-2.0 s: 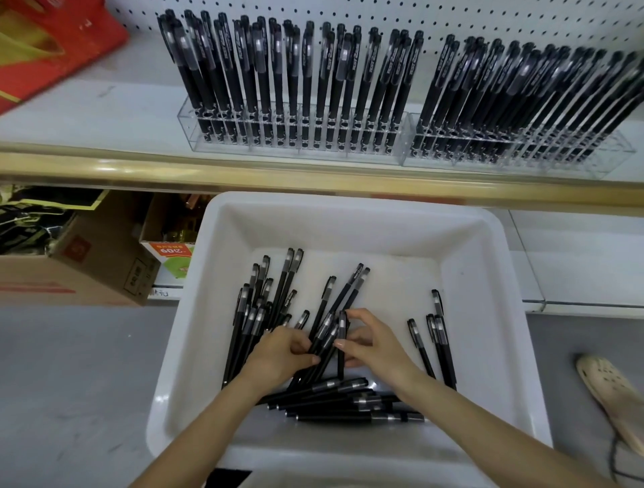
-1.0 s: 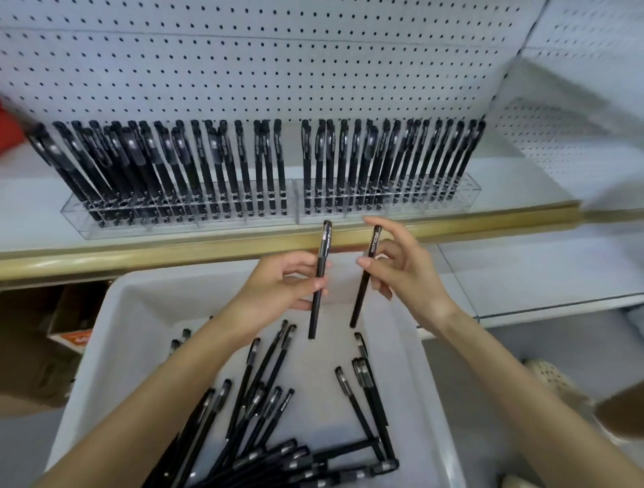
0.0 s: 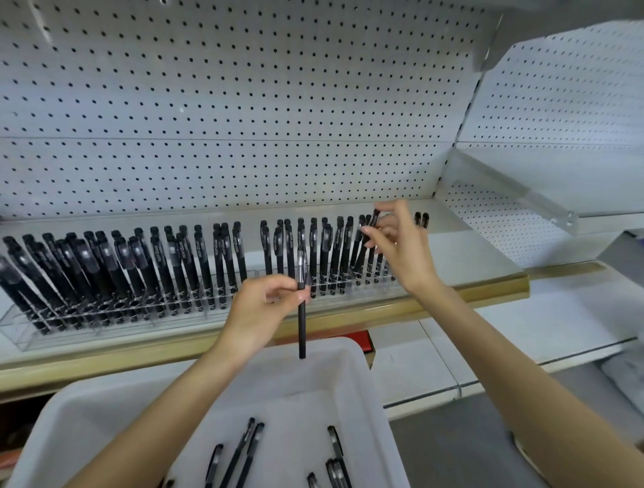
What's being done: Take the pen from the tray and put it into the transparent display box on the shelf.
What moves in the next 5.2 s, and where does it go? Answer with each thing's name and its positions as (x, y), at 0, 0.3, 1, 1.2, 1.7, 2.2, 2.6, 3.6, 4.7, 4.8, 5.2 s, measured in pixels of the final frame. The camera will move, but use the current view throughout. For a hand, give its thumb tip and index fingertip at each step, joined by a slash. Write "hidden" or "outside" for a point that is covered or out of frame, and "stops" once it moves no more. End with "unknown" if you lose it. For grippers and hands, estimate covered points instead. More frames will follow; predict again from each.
black gel pen: (366, 239) (360, 252) hidden hidden hidden hidden hidden hidden hidden hidden hidden
black gel pen: (302, 304) (299, 307) (327, 311) (328, 312) (393, 227) (377, 240) (367, 249) hidden hidden hidden hidden
black gel pen: (337, 450) (337, 450) (337, 450) (337, 450) (337, 450) (337, 450) (337, 450) (337, 450) outside stops
left hand: (310, 291)/(312, 297) (307, 296)/(311, 301) (332, 297)/(338, 293) (334, 297)/(343, 297) (314, 309)/(310, 281) (305, 326)/(305, 281) (301, 323)/(307, 282) (241, 453)/(248, 403) (240, 479)/(226, 479) (242, 479)/(227, 481) (243, 479)/(232, 482)
right hand: (365, 227)/(375, 208) (361, 237)/(364, 224) (336, 275)/(333, 268) (335, 275)/(334, 275) (398, 209)/(406, 186) (381, 222)/(389, 210) (368, 235)/(365, 221) (303, 398)/(294, 360) outside/(282, 487) outside outside

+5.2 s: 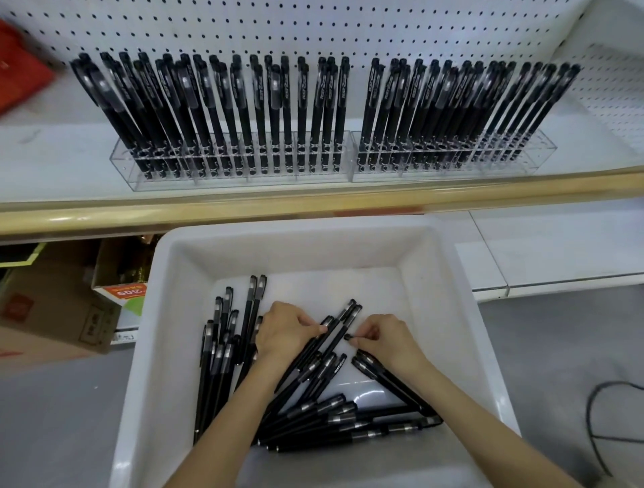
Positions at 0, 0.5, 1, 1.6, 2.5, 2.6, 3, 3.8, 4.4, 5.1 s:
black gel pen: (383, 362) (386, 354) (384, 341) (380, 343) (396, 272) (430, 230) (571, 88) (492, 122) hidden hidden
black gel pen: (305, 351) (293, 349) (296, 349) (295, 338) (353, 271) (372, 247) (437, 164) (452, 144) (550, 143) (587, 68)
left hand: (326, 323)/(316, 325) (317, 321)/(308, 316) (318, 318)/(307, 313) (308, 317)/(296, 321) (362, 243)/(367, 242) (380, 217)/(385, 212) (443, 123)/(446, 114) (451, 110)/(460, 106) (550, 87)/(554, 87) (486, 143)/(457, 131)
right hand: (349, 342)/(358, 341) (358, 324)/(367, 328) (356, 323)/(361, 314) (351, 328)/(356, 319) (407, 246)/(421, 225) (452, 203)/(469, 179) (636, 41)/outside (509, 105)/(521, 63) (546, 106)/(536, 120) (597, 46)/outside

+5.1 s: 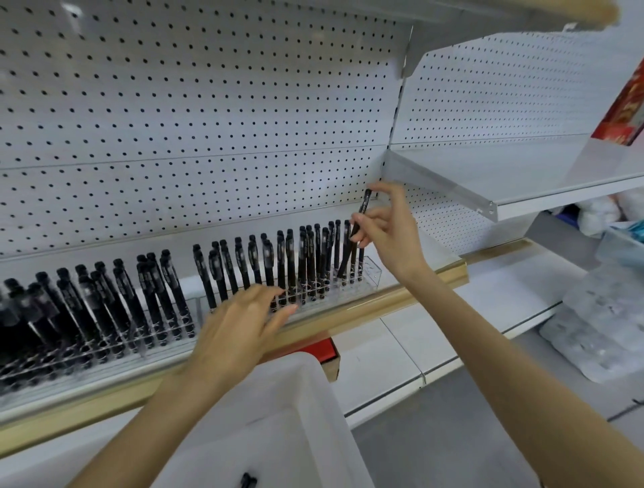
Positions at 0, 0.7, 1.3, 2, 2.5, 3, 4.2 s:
black gel pen: (354, 233) (339, 241) (332, 254) (331, 258) hidden hidden hidden
left hand: (295, 304)/(286, 285) (286, 330)/(274, 290) (289, 335)/(274, 291) (290, 366)/(277, 296) outside/(171, 483) outside (212, 473)/(203, 462)
right hand: (358, 215)/(369, 187) (340, 223)/(355, 204) (331, 239)/(336, 224) (330, 247)/(329, 215) outside/(227, 447) outside (250, 424)/(250, 426)

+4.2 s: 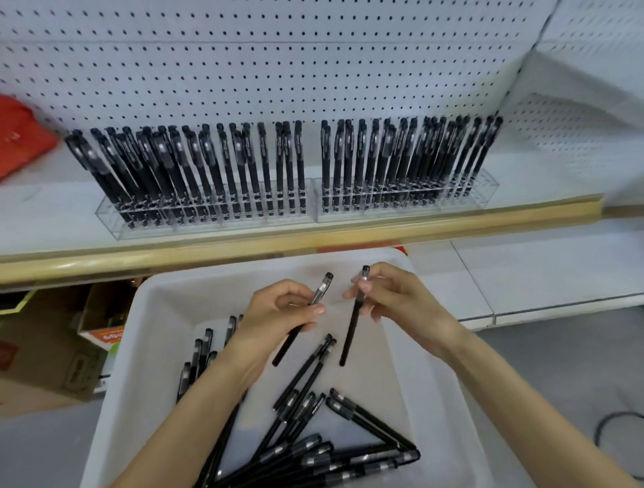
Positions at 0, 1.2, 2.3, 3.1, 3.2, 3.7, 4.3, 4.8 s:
black gel pen: (354, 316) (486, 159) (472, 145) hidden hidden hidden hidden hidden
black gel pen: (303, 319) (390, 211) (388, 205) (413, 206) (415, 206) (515, 128) (476, 155) (467, 163)
left hand: (323, 311)/(316, 302) (409, 192)/(406, 182) (396, 185)/(396, 179) (425, 189)/(428, 182) (427, 191)/(431, 181) (405, 200)/(398, 179) (396, 212)/(388, 178) (393, 238)/(384, 197)
right hand: (358, 283)/(356, 286) (498, 137)/(513, 112) (471, 141)/(473, 121) (431, 161)/(432, 167) (429, 166)/(429, 170) (530, 101)/(556, 74) (481, 139)/(484, 129) (464, 163)/(468, 130)

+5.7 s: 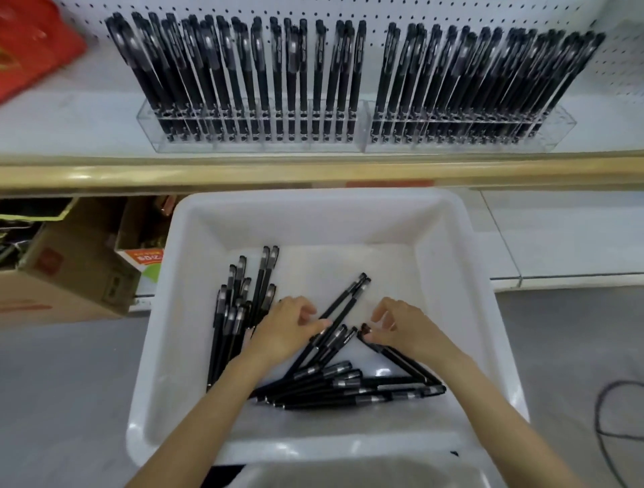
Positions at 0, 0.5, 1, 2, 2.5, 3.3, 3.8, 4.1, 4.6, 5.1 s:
black gel pen: (394, 357) (390, 358) (382, 363) (388, 330) (432, 245) (643, 41) (583, 78) (572, 78) hidden hidden
black gel pen: (338, 303) (339, 306) (338, 305) (342, 285) (377, 217) (443, 133) (431, 138) (435, 135) (500, 128) (539, 115)
left hand: (330, 321)/(317, 312) (350, 300)/(334, 299) (355, 301)/(333, 300) (353, 283)/(348, 288) (387, 208)/(386, 205) (477, 107)/(465, 116) (457, 121)/(445, 126) (464, 118)/(448, 126) (529, 104)/(532, 115) (571, 84)/(584, 100)
right hand: (363, 336)/(372, 321) (364, 349)/(375, 336) (355, 359)/(368, 345) (362, 322)/(372, 317) (419, 236)/(434, 212) outside (586, 72)/(615, 40) (570, 84)/(594, 40) (628, 23)/(601, 19) (593, 49)/(586, 39)

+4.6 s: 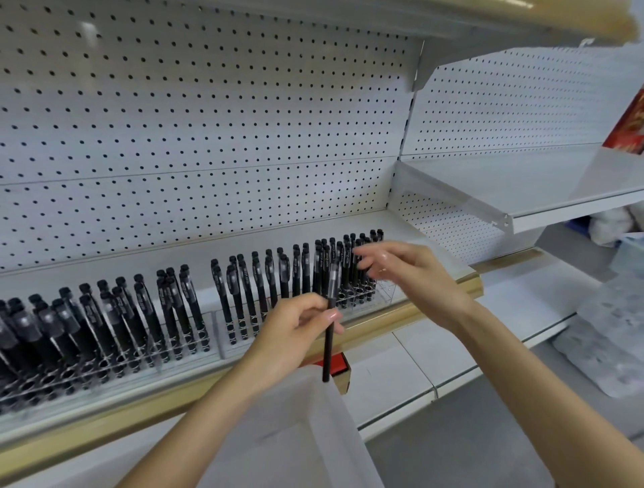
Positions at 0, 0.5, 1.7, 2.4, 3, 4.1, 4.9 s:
black gel pen: (330, 322) (346, 322) (395, 246) (381, 266) hidden hidden hidden
left hand: (337, 312)/(341, 323) (351, 309)/(365, 319) (320, 339)/(303, 291) (323, 342)/(306, 295) (276, 439)/(266, 363) outside outside
right hand: (373, 255)/(358, 250) (354, 283)/(351, 270) (401, 229)/(412, 214) (388, 266)/(383, 232) (335, 339)/(319, 282) outside outside

